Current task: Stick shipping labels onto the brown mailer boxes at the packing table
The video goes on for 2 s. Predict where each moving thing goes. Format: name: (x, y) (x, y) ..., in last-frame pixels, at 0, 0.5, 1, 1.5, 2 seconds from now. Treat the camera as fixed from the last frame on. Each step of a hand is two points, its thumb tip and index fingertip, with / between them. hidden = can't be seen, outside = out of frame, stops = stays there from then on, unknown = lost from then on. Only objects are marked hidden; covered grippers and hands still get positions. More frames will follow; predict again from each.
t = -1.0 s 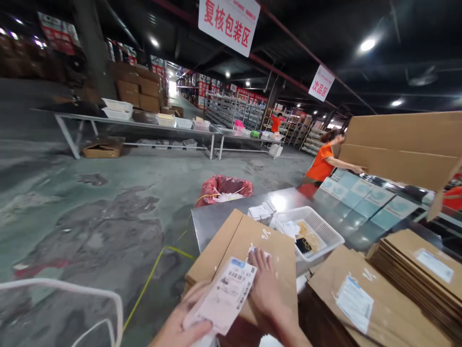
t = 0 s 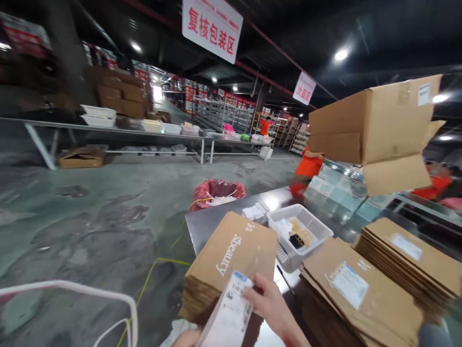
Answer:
white shipping label: (231, 310) (235, 280) (240, 251) (283, 261) (340, 272)
flat brown mailer box: (235, 255) (235, 255) (235, 255) (285, 262) (355, 278)
right hand: (243, 293)/(244, 289) (243, 258)/(241, 262) (232, 259)/(233, 246) (328, 282)/(321, 282) (411, 314)/(402, 311)

